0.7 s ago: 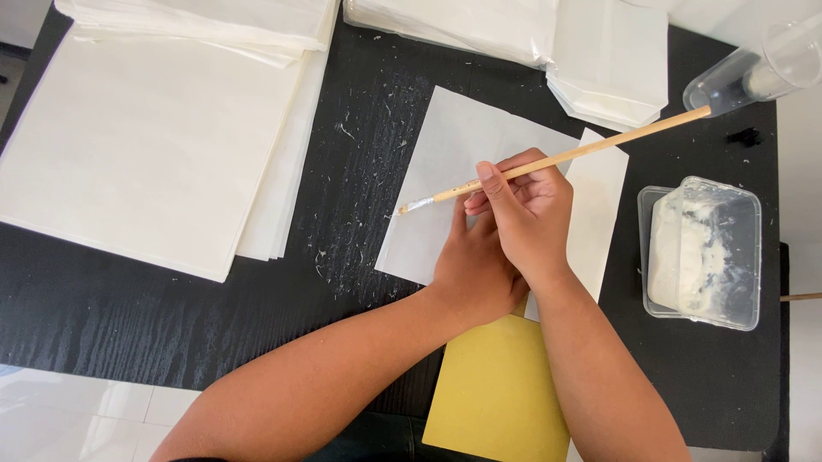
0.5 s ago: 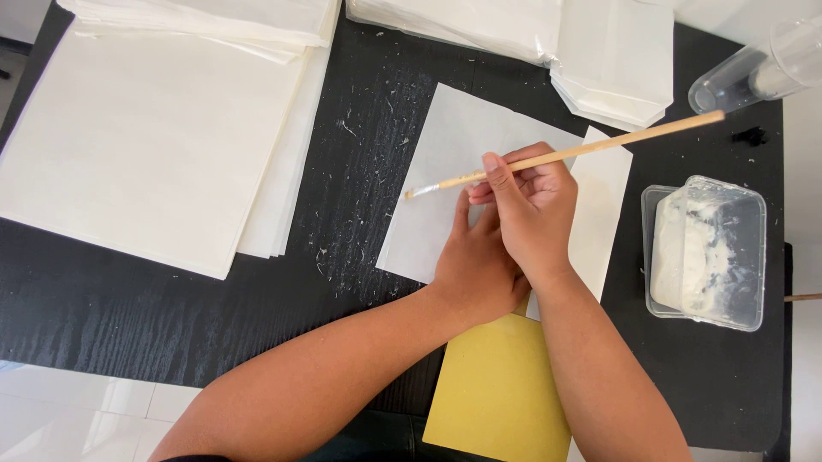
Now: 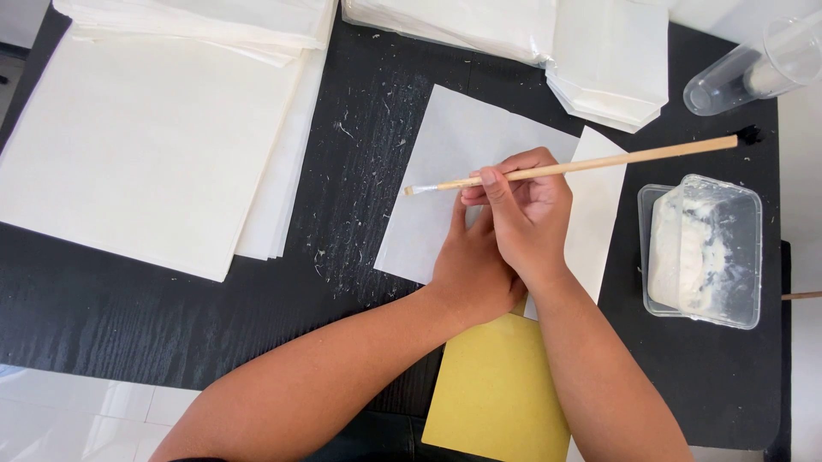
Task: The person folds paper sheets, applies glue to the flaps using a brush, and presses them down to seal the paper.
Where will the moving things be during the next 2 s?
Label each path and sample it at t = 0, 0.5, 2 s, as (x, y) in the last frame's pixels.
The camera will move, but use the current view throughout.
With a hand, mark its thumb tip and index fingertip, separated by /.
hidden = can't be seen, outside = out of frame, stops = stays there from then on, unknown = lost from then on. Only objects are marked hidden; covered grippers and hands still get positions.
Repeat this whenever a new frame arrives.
long wooden glue brush: (565, 167) (561, 208) (750, 211)
left hand: (534, 268)/(530, 222) (525, 271)/(518, 233) (547, 263)/(547, 208)
right hand: (490, 165)/(496, 175) (474, 200)/(489, 197) (660, 208)/(645, 201)

